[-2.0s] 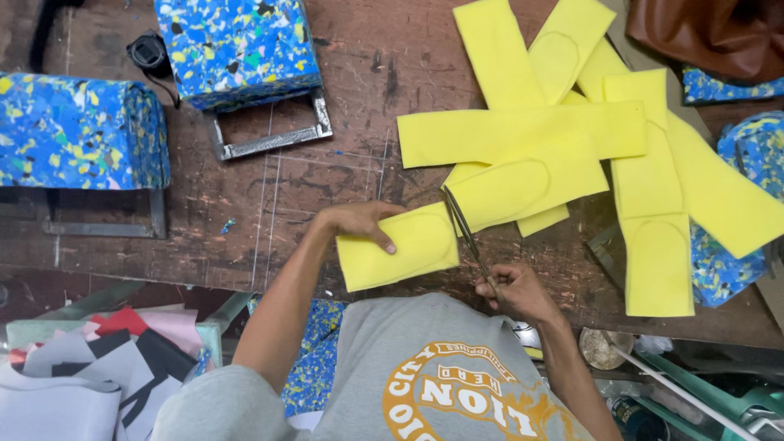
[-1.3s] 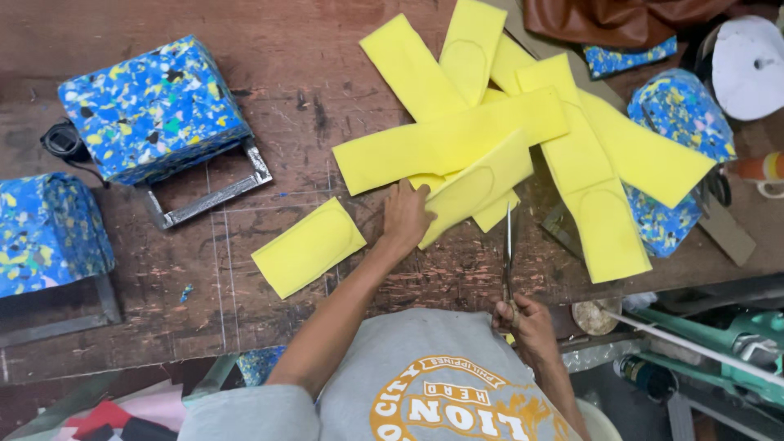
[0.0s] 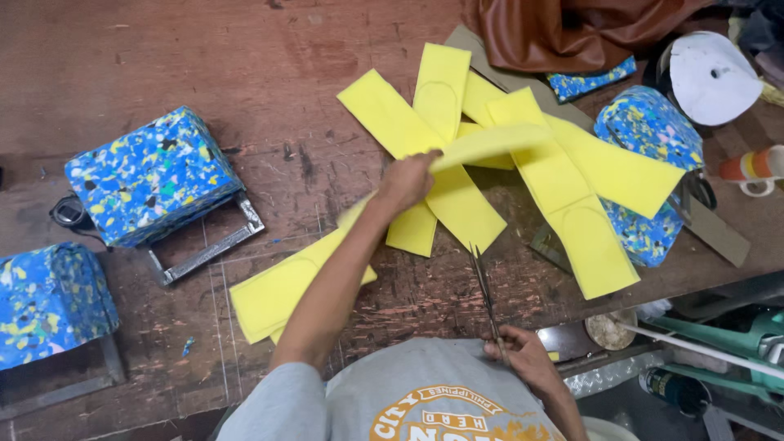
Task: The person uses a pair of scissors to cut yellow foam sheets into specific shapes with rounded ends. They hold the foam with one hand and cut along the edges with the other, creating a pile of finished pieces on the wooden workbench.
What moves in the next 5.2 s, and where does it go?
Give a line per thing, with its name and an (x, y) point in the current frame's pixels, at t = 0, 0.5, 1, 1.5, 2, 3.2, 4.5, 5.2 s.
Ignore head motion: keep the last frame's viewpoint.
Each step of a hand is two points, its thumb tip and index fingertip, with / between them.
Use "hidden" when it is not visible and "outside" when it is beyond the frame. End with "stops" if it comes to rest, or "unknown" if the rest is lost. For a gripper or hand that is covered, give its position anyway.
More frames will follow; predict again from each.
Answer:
metal scissors: (489, 306) (449, 295) (431, 299) (426, 296) (424, 294) (417, 287) (496, 288) (498, 255)
yellow foam strip: (447, 157) (391, 223) (373, 244) (372, 248) (368, 254) (335, 310) (426, 184) (426, 184)
yellow foam piece with traced arch: hidden hidden hidden hidden hidden (423, 216) (433, 203) (368, 115)
left hand: (426, 174)/(440, 150) (372, 236)/(381, 205) (358, 268)/(363, 247) (360, 270)/(361, 258) (361, 272)/(364, 258) (373, 283)/(375, 273) (424, 219)/(415, 189) (544, 289)/(522, 267)
right hand: (485, 350)/(486, 339) (458, 340)/(455, 321) (440, 335)/(439, 325) (435, 331)/(433, 323) (435, 333)/(434, 322) (429, 323)/(428, 315) (490, 326)/(487, 320) (512, 302)/(504, 287)

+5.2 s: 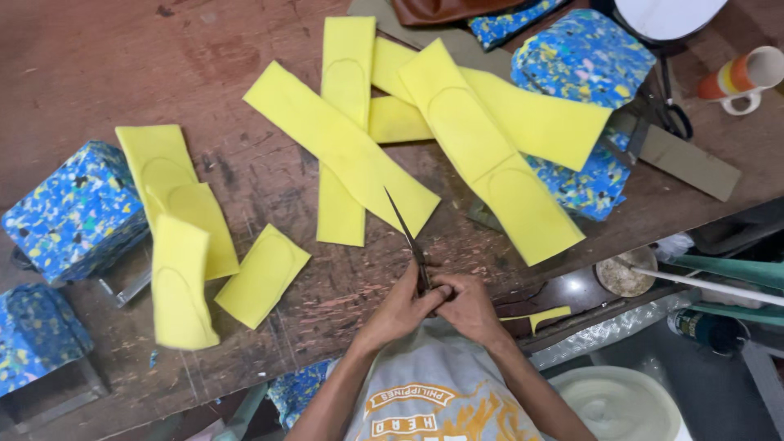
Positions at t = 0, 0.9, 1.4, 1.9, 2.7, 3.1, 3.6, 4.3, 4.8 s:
metal scissors: (415, 251) (521, 236) (480, 255) (478, 255) (480, 245) (493, 233) (513, 230) (517, 228) (473, 249)
yellow foam strip: (486, 153) (446, 153) (425, 206) (427, 223) (404, 282) (422, 216) (300, 199) (208, 209) (208, 209)
yellow foam piece with traced arch: hidden hidden hidden hidden (471, 149) (471, 149) (307, 95) (186, 132) (186, 132)
yellow foam strip: (341, 147) (341, 147) (341, 147) (341, 147) (341, 147) (341, 147) (341, 147) (343, 127) (377, 202)
yellow foam strip: (347, 92) (347, 92) (347, 92) (347, 92) (347, 92) (347, 92) (347, 92) (347, 92) (417, 34)
left hand: (450, 291)/(440, 264) (440, 189)/(436, 166) (413, 238)/(416, 216) (425, 244)/(426, 226) (433, 261)/(436, 244) (438, 187)/(416, 169) (302, 175)/(292, 160) (388, 153)/(347, 134) (373, 228)/(370, 182)
right hand: (431, 301)/(425, 285) (544, 289)/(531, 271) (508, 302)/(493, 283) (508, 303)/(495, 289) (505, 291)/(496, 279) (516, 287)/(506, 275) (523, 274)/(515, 266) (526, 278)/(518, 265) (504, 290)/(492, 273)

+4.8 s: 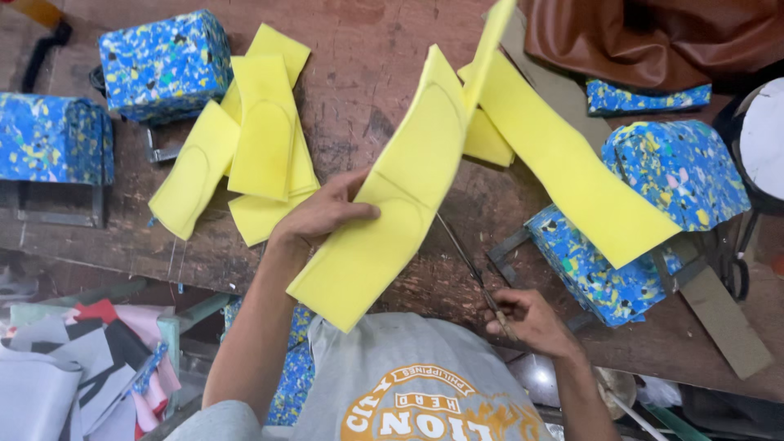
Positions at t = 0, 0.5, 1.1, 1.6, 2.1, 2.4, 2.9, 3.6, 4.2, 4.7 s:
metal scissors: (478, 279) (473, 305) (470, 302) (467, 295) (466, 293) (459, 287) (475, 303) (502, 276) (516, 258) (506, 267)
yellow foam strip: (398, 196) (417, 237) (425, 242) (411, 252) (395, 284) (380, 299) (381, 252) (439, 263) (262, 117) (262, 117)
yellow foam piece with traced arch: hidden hidden hidden hidden hidden (432, 218) (432, 218) (467, 198) (241, 50) (241, 50)
yellow foam strip: (488, 49) (459, 137) (459, 137) (459, 137) (459, 137) (459, 137) (459, 137) (459, 137) (471, 146) (436, 164)
left hand: (376, 216)/(394, 173) (388, 262)/(412, 217) (394, 267)/(420, 219) (394, 268)/(413, 211) (403, 273)/(414, 262) (404, 279)/(413, 273) (396, 225)/(399, 219) (457, 229)/(449, 214) (452, 218)/(439, 170) (407, 207)/(411, 174)
right hand: (489, 331)/(487, 311) (487, 356)/(482, 333) (486, 356)/(478, 331) (487, 346)/(481, 334) (487, 346)/(480, 328) (476, 341)/(472, 321) (503, 366)/(486, 341) (510, 330)/(497, 313) (521, 306)/(505, 295) (503, 313)/(497, 304)

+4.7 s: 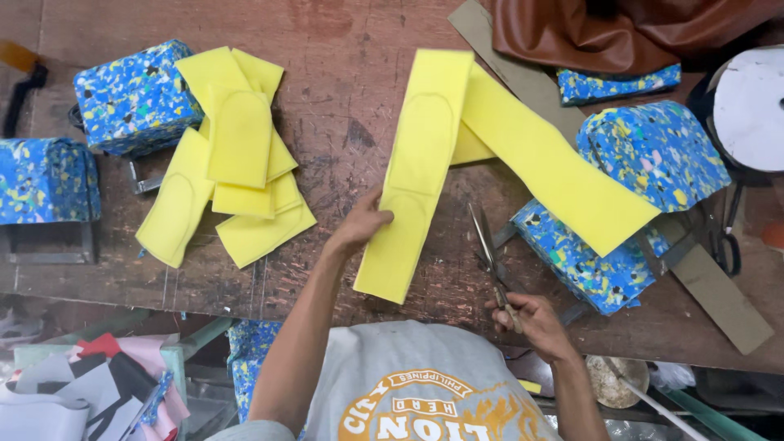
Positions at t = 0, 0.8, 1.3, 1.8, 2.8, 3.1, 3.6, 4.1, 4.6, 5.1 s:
metal scissors: (495, 269) (460, 297) (447, 287) (444, 279) (434, 270) (450, 280) (482, 269) (509, 274) (540, 290) (463, 263)
yellow foam strip: (414, 175) (392, 219) (390, 232) (392, 238) (361, 297) (336, 307) (399, 230) (247, 147) (249, 140) (249, 140)
yellow foam piece with traced arch: hidden hidden hidden hidden (376, 206) (376, 206) (376, 206) (224, 59) (216, 63) (216, 63)
yellow foam strip: (549, 162) (549, 162) (549, 162) (549, 162) (549, 162) (549, 162) (549, 162) (549, 162) (541, 132) (400, 139)
left hand: (391, 220)/(392, 186) (377, 251)/(390, 208) (376, 265)/(391, 219) (377, 271)/(393, 223) (374, 283)/(394, 254) (355, 288)/(356, 263) (414, 209)/(406, 186) (315, 122)/(272, 85) (501, 116)/(518, 88) (374, 172)/(374, 156)
right hand: (496, 316)/(490, 308) (479, 338)/(473, 326) (463, 328)/(458, 316) (464, 325)/(458, 311) (453, 312)/(450, 303) (472, 329)/(470, 318) (487, 319)/(484, 308) (508, 318)/(503, 311) (525, 328)/(523, 320) (464, 317)/(463, 297)

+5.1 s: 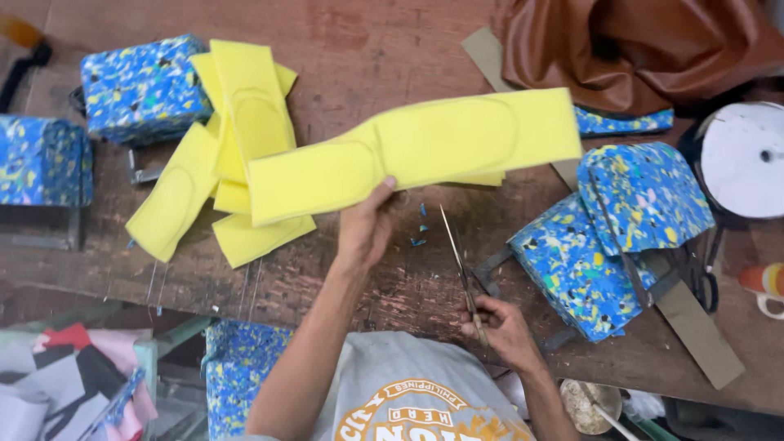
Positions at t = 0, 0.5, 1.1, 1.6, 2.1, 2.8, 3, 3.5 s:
metal scissors: (464, 276) (452, 271) (444, 266) (447, 261) (459, 250) (493, 254) (489, 245) (466, 253)
yellow foam strip: (410, 149) (388, 197) (406, 208) (398, 214) (373, 228) (446, 214) (453, 215) (353, 197)
yellow foam piece with traced arch: hidden hidden hidden hidden (489, 186) (489, 186) (487, 168) (398, 152)
left hand: (388, 180)/(388, 164) (385, 220)/(390, 209) (412, 236)/(410, 223) (420, 239)/(421, 229) (414, 255)/(415, 246) (443, 227)/(408, 182) (451, 228)/(436, 205) (357, 208)/(338, 197)
right hand: (464, 330)/(462, 309) (451, 318)/(448, 302) (443, 311)/(439, 299) (447, 313)/(444, 304) (456, 301)/(452, 293) (484, 290)/(480, 284) (482, 292)/(477, 286) (458, 285)/(457, 288)

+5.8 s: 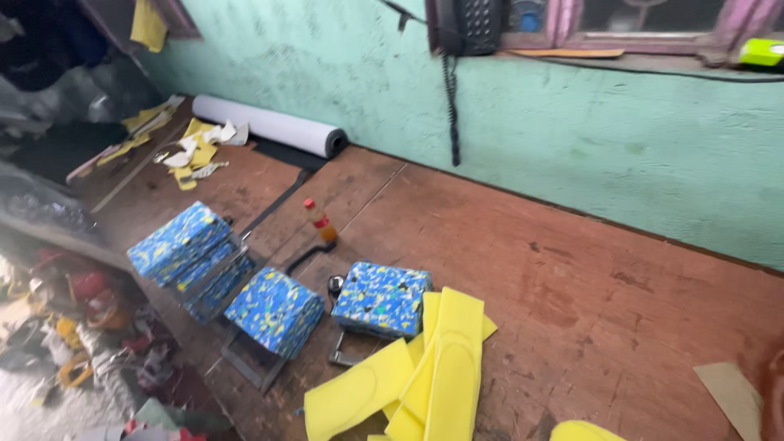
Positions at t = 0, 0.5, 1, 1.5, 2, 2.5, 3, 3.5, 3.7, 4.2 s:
yellow foam strip: (453, 386) (453, 386) (453, 386) (453, 386) (453, 386) (471, 427) outside outside outside outside

